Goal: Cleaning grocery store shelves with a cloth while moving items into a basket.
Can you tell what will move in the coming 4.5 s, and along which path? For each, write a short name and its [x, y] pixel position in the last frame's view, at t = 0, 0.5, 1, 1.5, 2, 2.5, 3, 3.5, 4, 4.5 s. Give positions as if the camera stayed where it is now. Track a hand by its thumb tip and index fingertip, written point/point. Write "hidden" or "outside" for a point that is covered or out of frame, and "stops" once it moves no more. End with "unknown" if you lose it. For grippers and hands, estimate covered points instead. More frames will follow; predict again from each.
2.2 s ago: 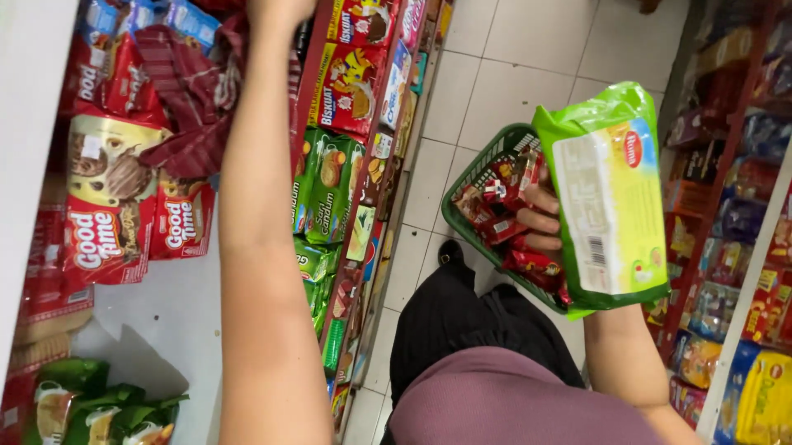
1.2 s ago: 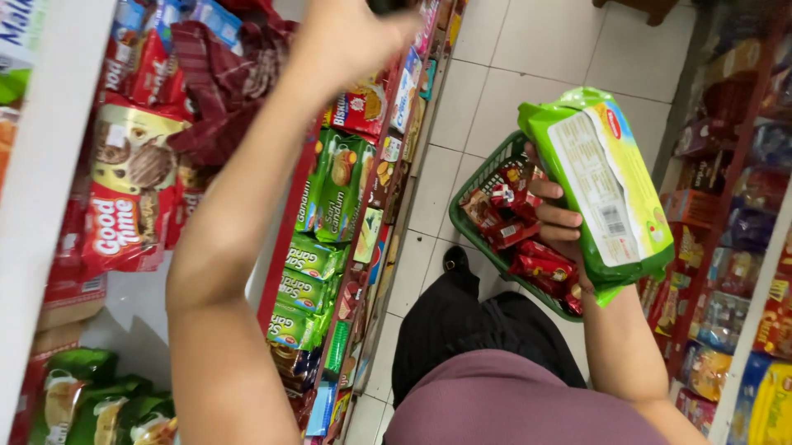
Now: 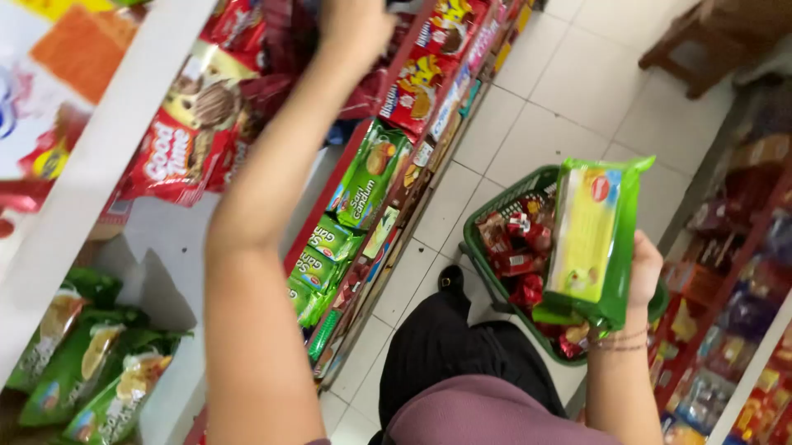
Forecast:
green Sari Gandum biscuit pack: [592, 242] [535, 233] [391, 279] [261, 413] outside outside outside outside outside outside
right hand: [631, 229]/[588, 215] [555, 229]/[531, 208] [409, 295]/[397, 242] outside/[262, 398] outside [241, 427]/[209, 386] outside/[193, 402] [243, 432]/[197, 390] [231, 432]/[192, 387] [208, 439]/[142, 391]

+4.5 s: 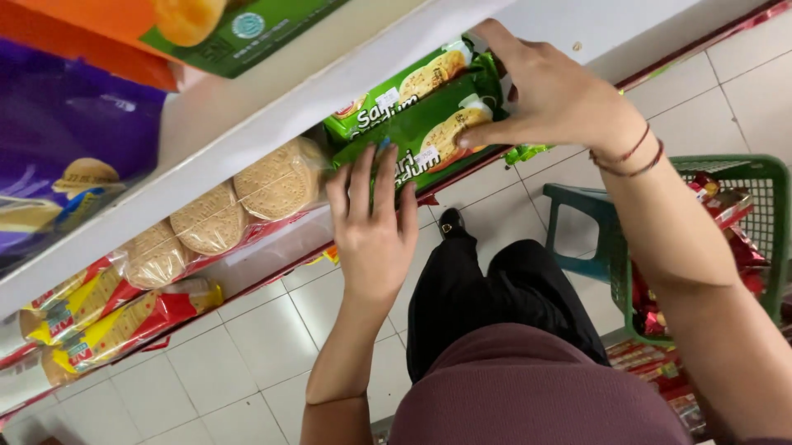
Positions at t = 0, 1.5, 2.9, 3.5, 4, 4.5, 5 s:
green Sari Gandum biscuit pack: [423, 140] [436, 47] stops
green Sari Gandum biscuit pack: hidden hidden [718, 317] [718, 317] [691, 312] [683, 320] [695, 320]
left hand: [407, 184]/[392, 148] [701, 265]/[738, 247] [724, 265]/[747, 245] [716, 322]/[745, 328] [706, 309]/[726, 314] [715, 295]/[743, 310] [722, 294]/[754, 306]
right hand: [458, 131]/[456, 12] [667, 331]/[677, 322] [680, 311]/[683, 324] [730, 330]/[713, 315] [682, 306]/[679, 312] [677, 301]/[681, 335] [678, 305]/[686, 328]

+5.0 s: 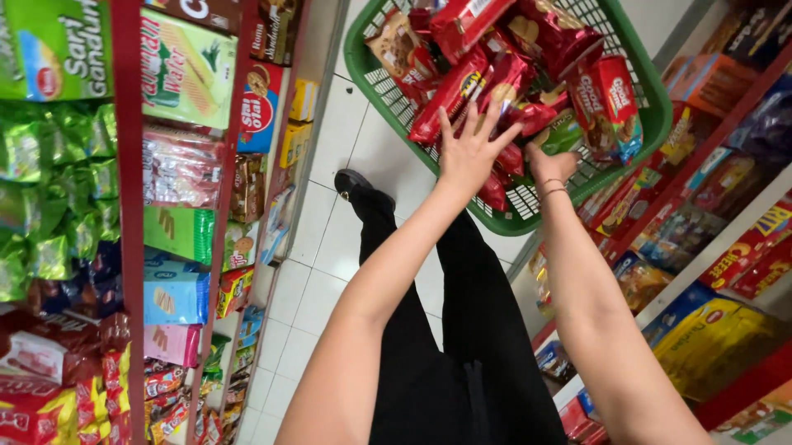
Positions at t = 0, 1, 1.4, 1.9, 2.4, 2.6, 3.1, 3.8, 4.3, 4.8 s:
green Sari Gandum biscuit pack: [561, 131] [566, 169] [523, 229] [335, 152] [277, 162] [248, 128] outside hidden outside outside
left hand: [489, 143]/[519, 120] [413, 306]/[429, 266] unknown
right hand: [528, 144]/[564, 145] [549, 147]/[548, 154] [473, 187]/[498, 166] [292, 175]/[315, 122] [235, 211]/[245, 139] [248, 189]/[221, 124] outside unknown

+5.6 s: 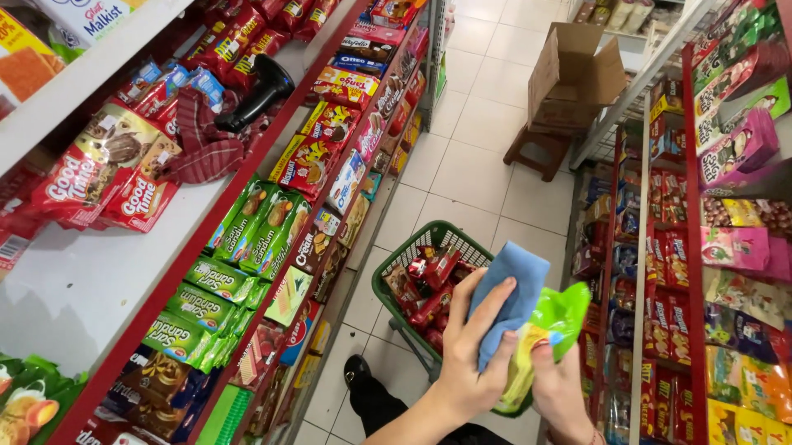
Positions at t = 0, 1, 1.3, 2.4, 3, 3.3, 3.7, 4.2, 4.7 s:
green Sari Gandum biscuit pack: [542, 342] [494, 391] [488, 355] [487, 313] [444, 226] [414, 229] [391, 278] [407, 280] [408, 276]
blue cloth: [507, 297] [481, 334] [491, 326] [417, 294] [358, 319] [192, 191] [182, 215] stops
red striped cloth: [208, 142] [208, 142] [208, 142] [208, 142] [208, 142] [208, 142] [208, 142] [244, 123] [189, 108]
left hand: [517, 336]/[513, 291] [492, 354]/[478, 315] [496, 357]/[489, 308] [449, 324]/[425, 282] [361, 334]/[356, 296] [228, 198]/[185, 184] [253, 170]/[249, 153] [250, 132]/[244, 138] [225, 130]/[188, 113]
right hand: [543, 341]/[533, 312] [518, 345]/[483, 320] [503, 349]/[496, 304] [485, 303]/[472, 281] [491, 210]/[443, 191] [448, 191]/[413, 182] [414, 237]/[387, 238] [428, 244]/[405, 245] [428, 237]/[410, 236]

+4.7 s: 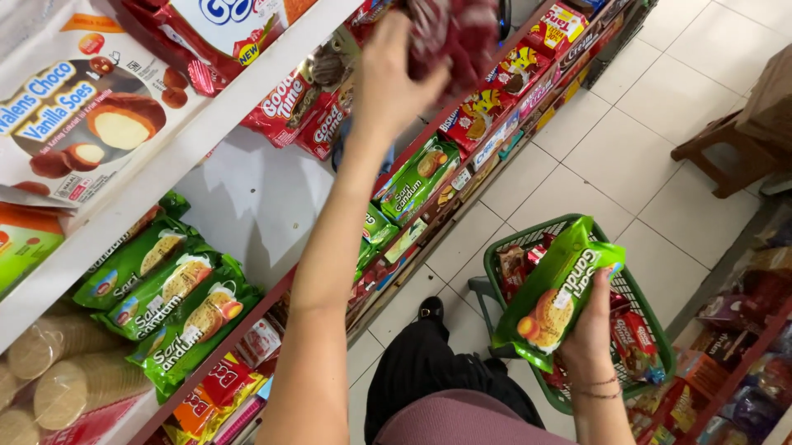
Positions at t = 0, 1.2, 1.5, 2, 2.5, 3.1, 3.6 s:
green Sari Gandum biscuit pack: [557, 294] outside outside [690, 407] [736, 392] [772, 350] hidden
red striped cloth: [453, 40] outside [704, 435] [715, 376] [715, 388] [723, 435] [770, 430]
left hand: [446, 65]/[415, 30] outside/[753, 443] [669, 421]/[677, 384] [671, 394]/[677, 346] [690, 416]/[678, 379] outside/[680, 418] outside/[706, 433]
right hand: [607, 267]/[574, 251] [747, 396]/[716, 343] outside [734, 407]/[704, 365] [727, 413]/[705, 370] [721, 386]/[707, 371] [734, 382]/[691, 329]

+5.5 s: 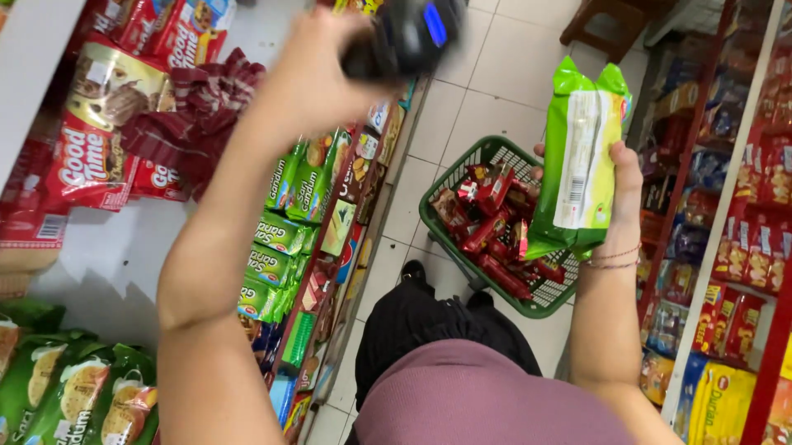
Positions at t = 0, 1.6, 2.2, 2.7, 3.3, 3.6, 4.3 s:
green Sari Gandum biscuit pack: [579, 161] [570, 224] [315, 337] outside outside outside outside
left hand: [382, 93]/[377, 53] [296, 18]/outside [332, 386]/[282, 369] outside outside outside outside
right hand: [625, 143]/[563, 121] [600, 189]/[560, 182] [334, 321]/[316, 296] outside/[196, 424] outside outside outside/[127, 423]

